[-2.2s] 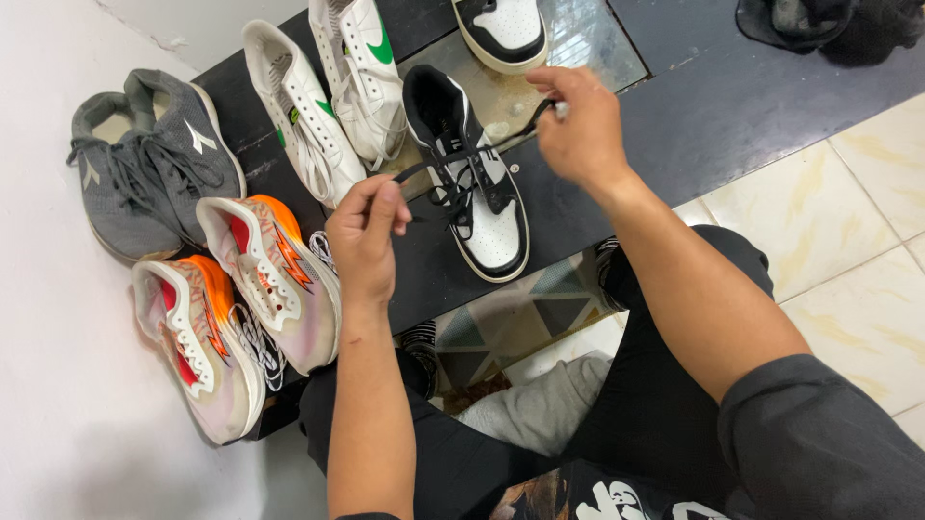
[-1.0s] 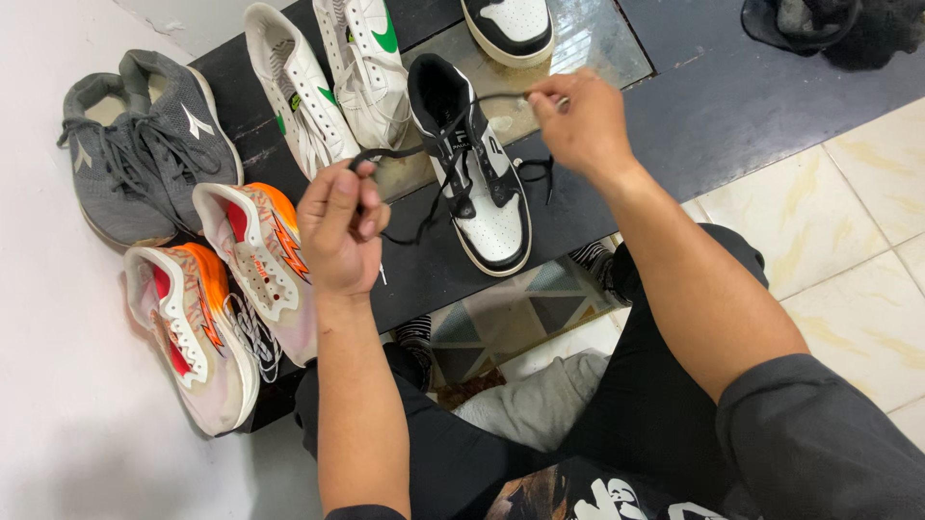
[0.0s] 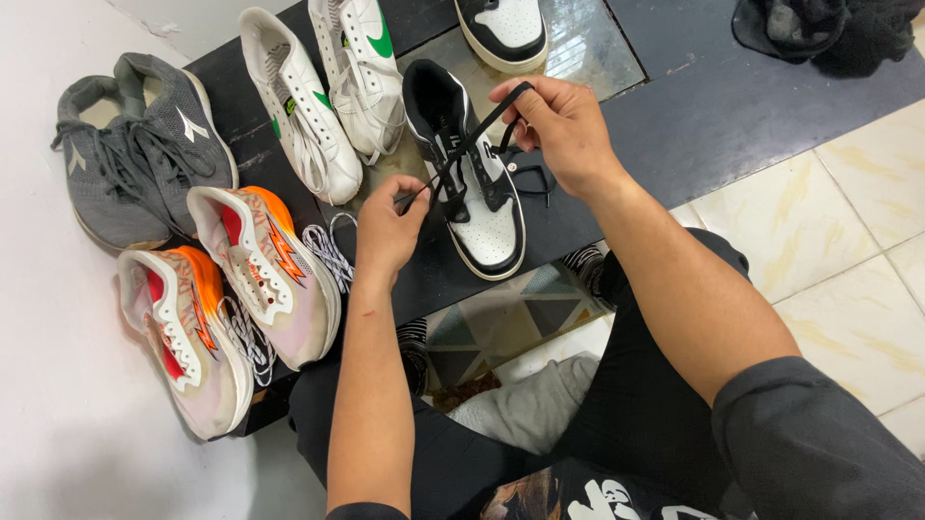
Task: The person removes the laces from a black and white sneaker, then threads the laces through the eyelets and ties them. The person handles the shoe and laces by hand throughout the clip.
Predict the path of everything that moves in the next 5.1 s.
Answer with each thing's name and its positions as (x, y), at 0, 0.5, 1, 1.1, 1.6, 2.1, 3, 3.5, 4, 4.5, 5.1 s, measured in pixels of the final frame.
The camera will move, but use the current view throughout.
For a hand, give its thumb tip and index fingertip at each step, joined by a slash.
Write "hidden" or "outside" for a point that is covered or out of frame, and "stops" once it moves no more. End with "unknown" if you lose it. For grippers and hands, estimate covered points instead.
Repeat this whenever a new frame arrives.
black shoelace: (477, 131) (470, 117) (458, 122) (458, 119) (471, 106) (512, 125) (506, 135) (471, 161) (524, 126) (524, 128) (523, 120)
left hand: (429, 194)/(424, 190) (398, 176)/(396, 178) (376, 170)/(371, 176) (373, 170)/(378, 175) (338, 172)/(356, 162) (447, 188)/(452, 206) (429, 193)/(431, 190) (432, 193)/(439, 190) (438, 190)/(440, 188) (452, 189)/(448, 192) (481, 217)/(444, 205)
right hand: (515, 89)/(494, 102) (521, 84)/(501, 97) (516, 90)/(499, 97) (515, 95)/(500, 95) (562, 68)/(549, 53) (457, 194)/(451, 178) (538, 88)/(540, 60) (485, 143)/(494, 142) (450, 201)/(444, 184) (466, 201)/(461, 191) (478, 178)/(477, 172)

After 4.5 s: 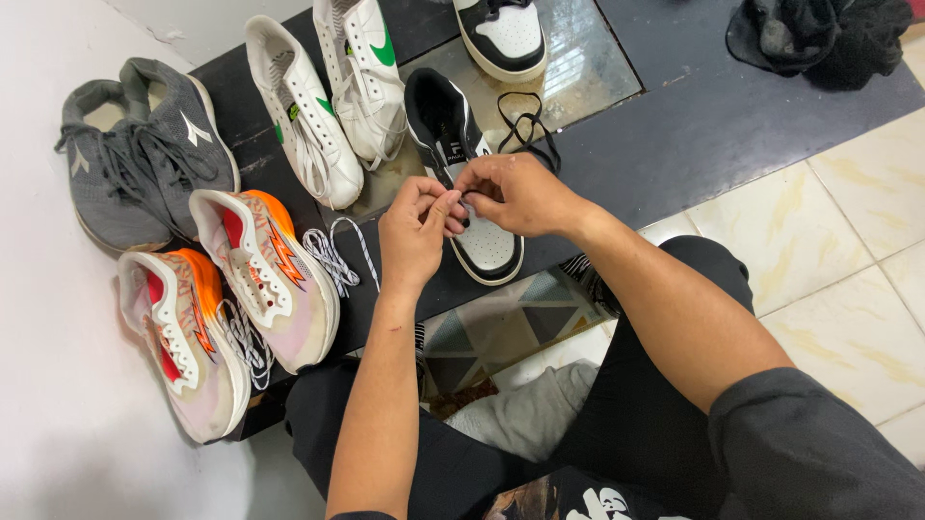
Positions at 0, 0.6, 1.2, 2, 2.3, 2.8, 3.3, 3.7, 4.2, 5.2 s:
left hand: (453, 190)/(450, 193) (482, 218)/(445, 206) (452, 214)/(457, 216) (465, 215)/(459, 204) (462, 219)/(457, 202) (459, 211)/(458, 209) (468, 216)/(461, 216) (464, 218)/(459, 215) (462, 220)/(457, 218) (469, 224)/(456, 205)
right hand: (467, 202)/(462, 192) (479, 180)/(478, 174) (478, 204)/(475, 196) (467, 215)/(464, 207) (467, 215)/(461, 202) (474, 190)/(472, 181) (492, 177)/(487, 169) (485, 184)/(508, 178) (491, 215)/(486, 203) (555, 240)/(559, 235)

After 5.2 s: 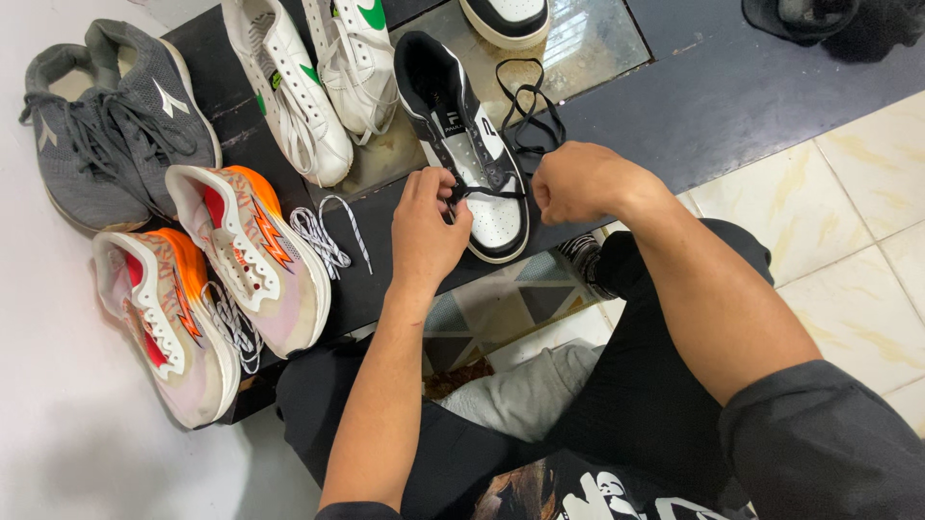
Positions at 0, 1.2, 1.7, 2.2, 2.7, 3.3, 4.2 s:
black shoelace: (529, 118) (531, 120) (528, 135) (520, 140) (500, 151) (482, 171) (481, 149)
left hand: (464, 202)/(451, 182) (460, 201)/(459, 175) (467, 202)/(443, 214) (443, 266)/(429, 265) (447, 206)/(432, 206) (407, 267)/(394, 265) (433, 210)/(431, 219)
right hand: (555, 220)/(559, 215) (495, 231)/(497, 224) (507, 275)/(512, 267) (489, 215)/(513, 205) (497, 185)/(509, 167) (483, 196)/(500, 152) (505, 106)/(508, 112)

